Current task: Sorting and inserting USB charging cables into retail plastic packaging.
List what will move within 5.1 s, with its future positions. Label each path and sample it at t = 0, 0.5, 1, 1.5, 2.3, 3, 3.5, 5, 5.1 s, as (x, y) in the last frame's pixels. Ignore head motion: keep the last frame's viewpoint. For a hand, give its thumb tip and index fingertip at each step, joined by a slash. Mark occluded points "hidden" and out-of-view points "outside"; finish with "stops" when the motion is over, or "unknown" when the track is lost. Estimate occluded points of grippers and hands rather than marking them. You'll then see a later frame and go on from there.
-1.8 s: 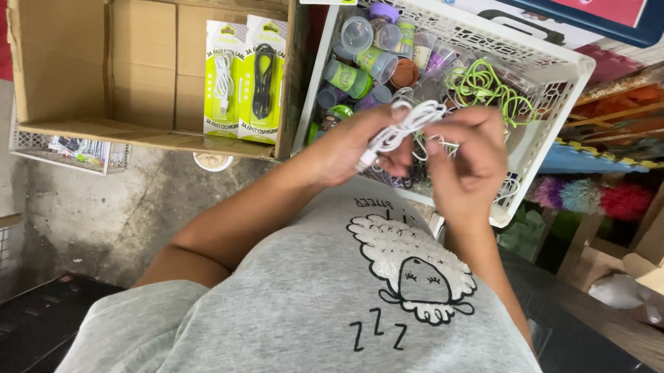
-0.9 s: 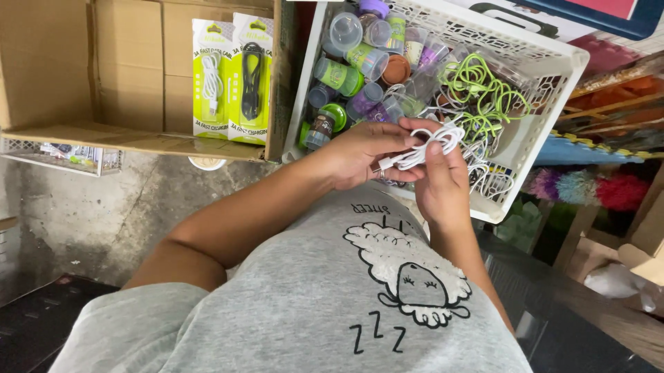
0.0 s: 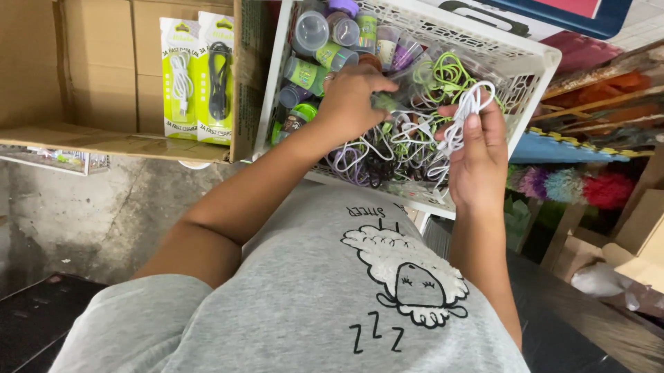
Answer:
white USB cable: (463, 119) (434, 93) (403, 100) (396, 98) (378, 149) (396, 155) (426, 154) (427, 107) (425, 108)
clear plastic blister shell: (407, 85) (379, 99) (364, 99) (388, 98) (367, 154) (389, 157) (423, 151) (426, 94) (424, 95)
left hand: (387, 119)/(394, 89) (360, 75)/(372, 84) (364, 85)/(382, 98) (399, 106)/(397, 80) (362, 153)/(401, 140) (383, 142)/(410, 122) (386, 129)/(395, 121) unknown
right hand: (474, 115)/(473, 91) (444, 95)/(421, 90) (410, 94)/(405, 85) (408, 93)/(417, 83) (389, 173)/(391, 126) (423, 171)/(414, 155) (427, 172)/(437, 143) (446, 124)/(434, 111) (446, 123)/(434, 110)

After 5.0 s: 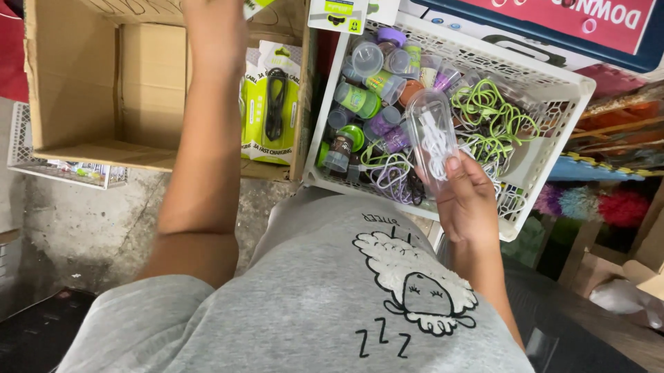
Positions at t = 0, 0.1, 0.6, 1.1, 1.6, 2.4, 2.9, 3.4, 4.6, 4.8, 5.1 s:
white USB cable: (435, 143) (433, 144) (413, 158) (400, 166) (405, 179) (396, 171) (392, 162) (399, 154) (388, 137) (385, 134) (377, 129)
clear plastic blister shell: (434, 141) (432, 142) (411, 158) (398, 164) (403, 177) (393, 165) (390, 156) (394, 149) (385, 137) (382, 132) (375, 127)
green and white backing card: hidden (256, 20) (354, 121) (347, 101) (340, 90) (369, 113) (364, 107) (365, 101) (368, 114) (363, 111) (358, 105)
right hand: (453, 160)/(441, 146) (453, 160)/(442, 146) (438, 170)/(431, 157) (421, 177)/(411, 164) (427, 186)/(413, 174) (417, 184)/(403, 171) (415, 174)/(404, 174) (419, 179)/(419, 166) (399, 180)/(413, 153) (408, 176)/(428, 140) (415, 171)/(427, 136)

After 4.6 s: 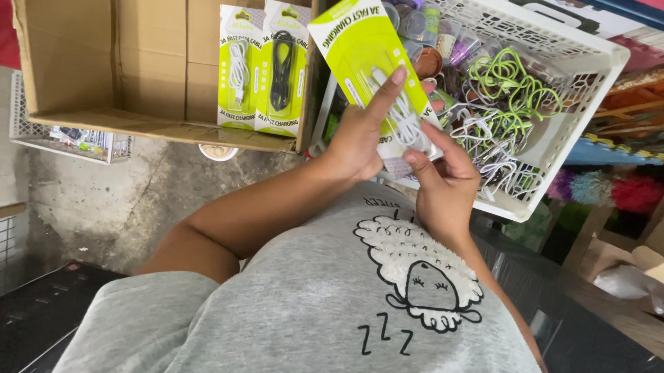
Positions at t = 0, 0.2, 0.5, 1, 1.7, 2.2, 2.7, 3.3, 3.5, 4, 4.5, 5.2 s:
white USB cable: (396, 109) (395, 103) (388, 97) (382, 92) (401, 101) (415, 103) (406, 99) (417, 137) (406, 145) (438, 141) (420, 142) (284, 60)
clear plastic blister shell: (393, 109) (392, 101) (386, 95) (380, 90) (400, 98) (414, 101) (406, 97) (415, 135) (406, 143) (438, 139) (420, 140) (283, 60)
green and white backing card: (376, 83) (373, 78) (368, 71) (362, 70) (389, 78) (407, 84) (390, 72) (404, 106) (396, 123) (430, 128) (426, 135) (296, 53)
left hand: (397, 74)/(416, 71) (394, 71)/(410, 57) (387, 68)/(400, 47) (373, 54)/(394, 45) (373, 48)/(415, 42) (411, 112)/(426, 72) (414, 113)/(419, 51) (324, 69)/(348, 41) (344, 109)/(353, 51) (371, 120)/(362, 74) (370, 129)/(373, 93) (271, 79)/(271, 42)
right hand: (406, 155)/(422, 127) (417, 150)/(440, 111) (425, 144)/(439, 107) (415, 145)/(440, 111) (408, 147)/(429, 139) (411, 151)/(438, 139) (412, 140)/(417, 114) (427, 157)/(430, 139) (428, 163)/(430, 148) (461, 155)/(447, 127) (443, 157)/(449, 133) (413, 3)/outside

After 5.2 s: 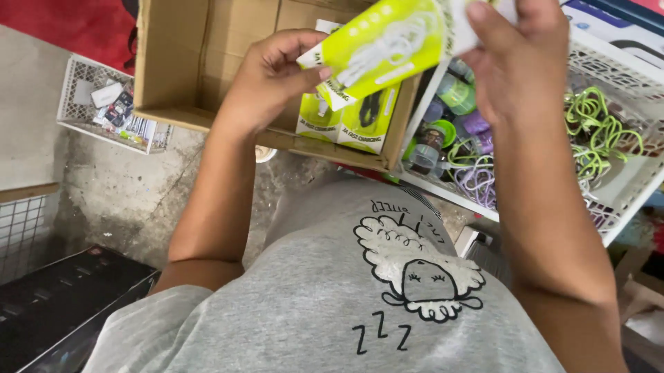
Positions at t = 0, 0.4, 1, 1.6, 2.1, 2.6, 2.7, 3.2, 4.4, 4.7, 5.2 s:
white USB cable: (386, 50) (315, 59) (330, 66) (259, 80) stops
clear plastic blister shell: (386, 50) (315, 57) (330, 64) (259, 79) stops
green and white backing card: (399, 44) (319, 45) (330, 56) (264, 72) stops
white USB cable: hidden hidden hidden hidden (543, 159) (524, 144) (529, 135) (547, 144) (477, 133) (479, 125) (510, 121)
left hand: (326, 76)/(329, 41) (284, 90)/(285, 84) (306, 92)/(311, 68) (337, 73)/(331, 48) (456, 152)/(458, 125) (488, 155)/(503, 99) (504, 162)/(525, 96) (491, 157)/(511, 138) (486, 108)/(487, 116) (460, 87)/(465, 96) (472, 134)/(495, 73)
right hand: (474, 9)/outside outside (350, 17)/outside (554, 78)/(547, 70) (585, 158)/(587, 150) (559, 148)/(560, 137) (574, 146)/(575, 133) (624, 158)/(635, 147) (506, 155)/(522, 110) (500, 145)/(498, 130) (538, 147)/(551, 112)

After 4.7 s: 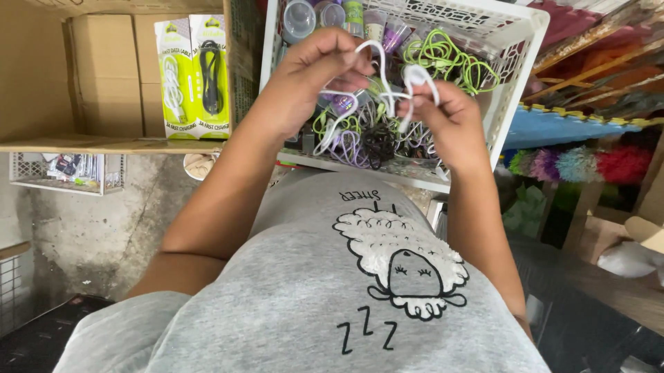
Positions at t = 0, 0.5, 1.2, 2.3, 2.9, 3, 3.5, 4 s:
white USB cable: (389, 91) (409, 81) (409, 82) (414, 103) (445, 97) (449, 98) (480, 111) (444, 94)
left hand: (349, 57)/(357, 64) (370, 98)/(374, 38) (404, 123)/(411, 37) (395, 103)/(393, 107) (370, 120)/(384, 74) (372, 119)/(383, 81) (402, 128)/(413, 127) (418, 120)/(407, 104)
right hand: (414, 107)/(409, 93) (433, 99)/(433, 64) (390, 104)/(409, 50) (425, 82)/(407, 80) (454, 72)/(438, 80) (463, 74)/(444, 79) (508, 84)/(483, 95) (429, 84)/(429, 82)

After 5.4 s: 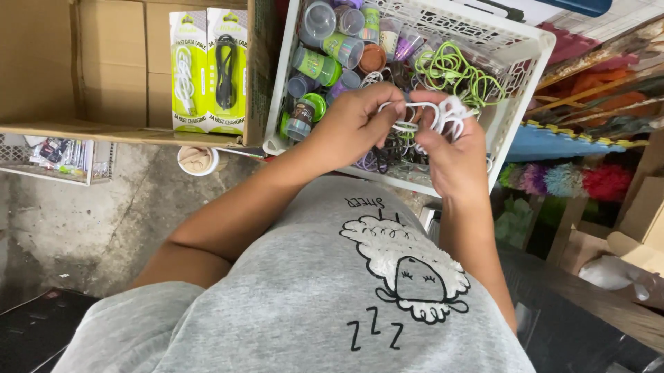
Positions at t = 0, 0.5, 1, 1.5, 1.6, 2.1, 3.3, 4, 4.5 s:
white USB cable: (436, 116) (414, 130) (428, 124) (446, 113) (443, 113) (450, 117) (406, 108) (399, 126) (400, 118)
left hand: (401, 110)/(401, 116) (397, 101)/(396, 96) (380, 87)/(386, 76) (390, 108)/(395, 99) (391, 112)/(391, 106) (410, 150)/(392, 119) (404, 142)/(414, 87) (411, 144)/(405, 121) (391, 129)/(380, 113)
right hand: (425, 126)/(420, 96) (410, 122)/(403, 120) (416, 120)/(418, 117) (450, 99)/(449, 97) (448, 100)/(443, 97) (446, 101)/(438, 85) (413, 103)/(426, 60) (421, 122)/(413, 108) (423, 107)/(422, 110)

